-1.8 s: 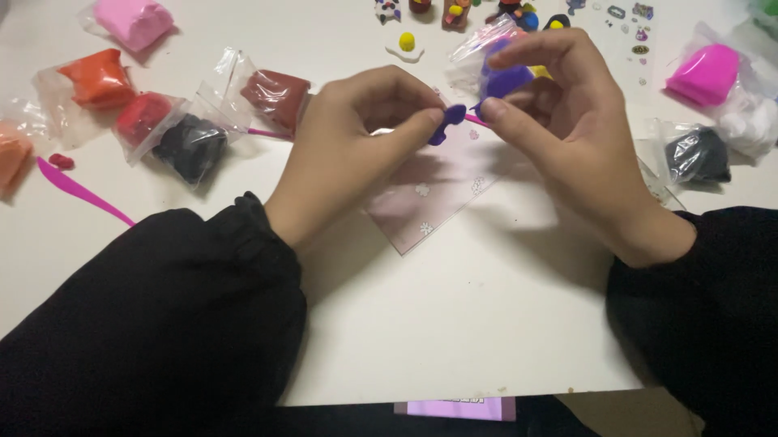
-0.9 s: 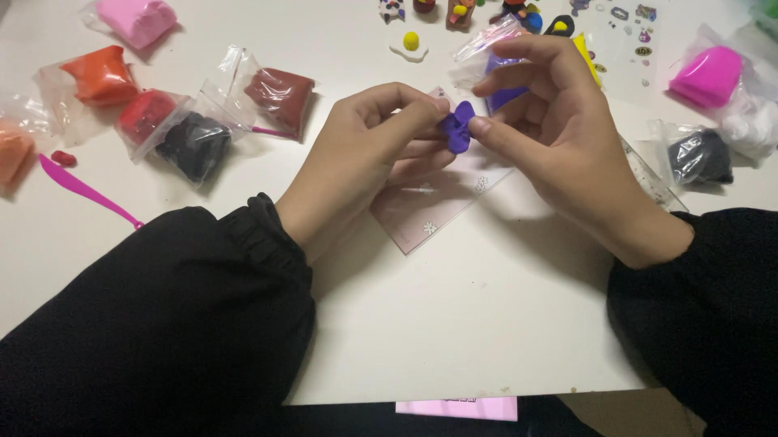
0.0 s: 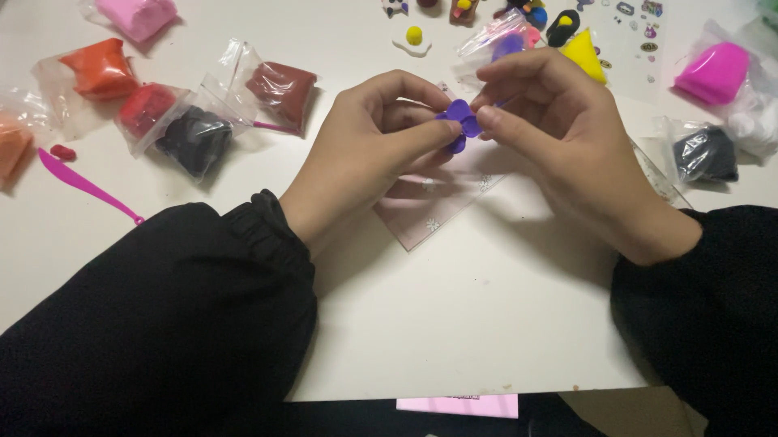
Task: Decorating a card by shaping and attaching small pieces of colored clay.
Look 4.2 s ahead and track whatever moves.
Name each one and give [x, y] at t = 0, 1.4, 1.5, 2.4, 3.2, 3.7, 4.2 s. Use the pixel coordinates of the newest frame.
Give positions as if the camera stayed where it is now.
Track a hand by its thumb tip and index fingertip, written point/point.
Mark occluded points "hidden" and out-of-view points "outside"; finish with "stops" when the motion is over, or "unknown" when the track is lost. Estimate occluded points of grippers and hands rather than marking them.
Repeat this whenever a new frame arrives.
purple clay flower: [458, 125] [455, 123] [455, 123] [450, 113] stops
left hand: [461, 124]/[449, 115] [456, 125]/[439, 105] [454, 124]/[437, 101] [439, 100]/[430, 100] [445, 117]/[433, 105] stops
right hand: [481, 114]/[479, 77] [477, 123]/[464, 122] [476, 125]/[461, 122] [488, 102]/[465, 109] [646, 259]/[630, 226] unknown

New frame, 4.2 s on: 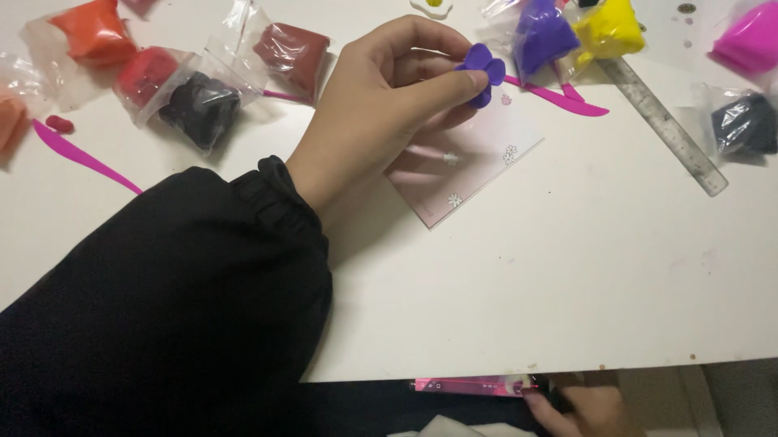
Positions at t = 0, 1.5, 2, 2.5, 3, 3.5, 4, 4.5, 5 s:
smartphone: [477, 386] [509, 398] [507, 399] [507, 399] [507, 399] [507, 399] [507, 399] [498, 398] [484, 396]
right hand: [526, 405]/[527, 372] [508, 413]/[537, 352] [552, 410]/[546, 395] [560, 408]/[532, 388] [554, 410]/[545, 392] [561, 413]/[538, 380] [707, 297]/[671, 271] [538, 407]/[528, 385] [517, 383]/[508, 347]

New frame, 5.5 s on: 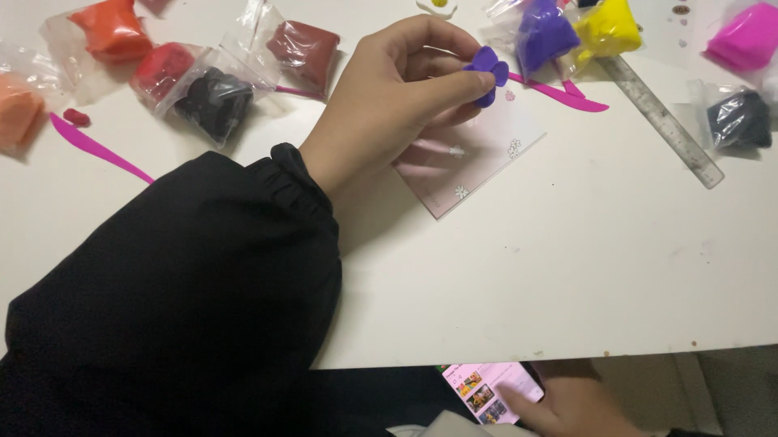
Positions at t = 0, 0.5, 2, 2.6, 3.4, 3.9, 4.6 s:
purple clay flower: [487, 74] [486, 75] [486, 96] stops
smartphone: [491, 392] [479, 385] [490, 370] stops
left hand: [492, 80]/[476, 63] [490, 81]/[475, 64] [480, 62]/[479, 74] [487, 100]/[482, 79] stops
right hand: [511, 432]/[505, 395] [495, 414]/[505, 400] [511, 97]/[502, 58] [503, 107]/[496, 68] [504, 94]/[502, 101] [502, 97]/[494, 110] [501, 101]/[499, 110]

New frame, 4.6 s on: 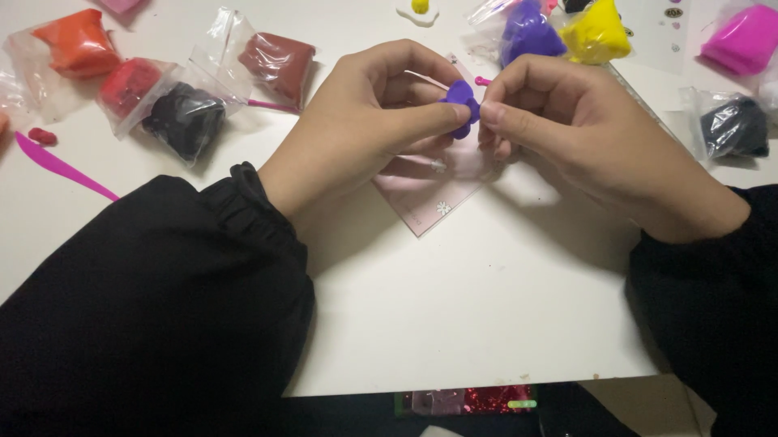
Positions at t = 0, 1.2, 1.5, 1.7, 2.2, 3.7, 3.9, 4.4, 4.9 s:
purple clay flower: [462, 108] [472, 139] [472, 139] [470, 145] [468, 145] [467, 139] [464, 127] [481, 129] [480, 129]
left hand: [467, 113]/[459, 92] [471, 142]/[466, 115] [471, 146]/[458, 113] [468, 151]/[457, 118] [467, 155]/[459, 117] [461, 150]/[460, 111] [461, 131]/[452, 97] [485, 121]/[476, 96] [477, 127]/[452, 143]
right hand: [481, 113]/[479, 122] [499, 84]/[481, 107] [481, 110]/[477, 129] [475, 121]/[472, 135] [473, 131]/[468, 141] [485, 111]/[467, 126] [485, 107]/[472, 128] [470, 129]/[472, 125] [470, 132]/[477, 127]

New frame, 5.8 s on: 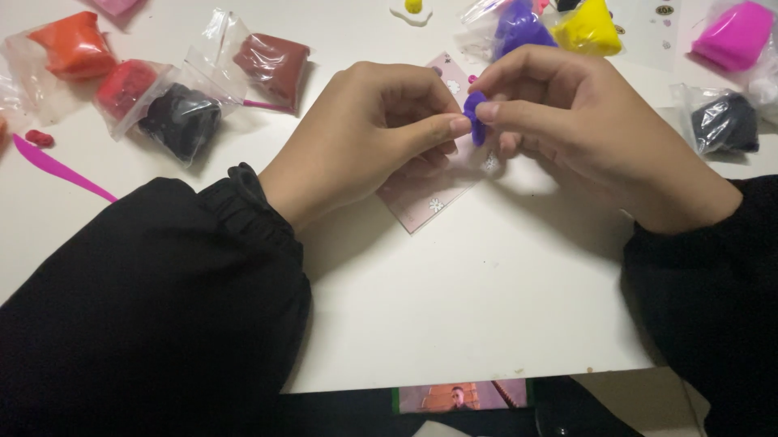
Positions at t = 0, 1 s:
purple clay flower: [475, 117] [480, 97]

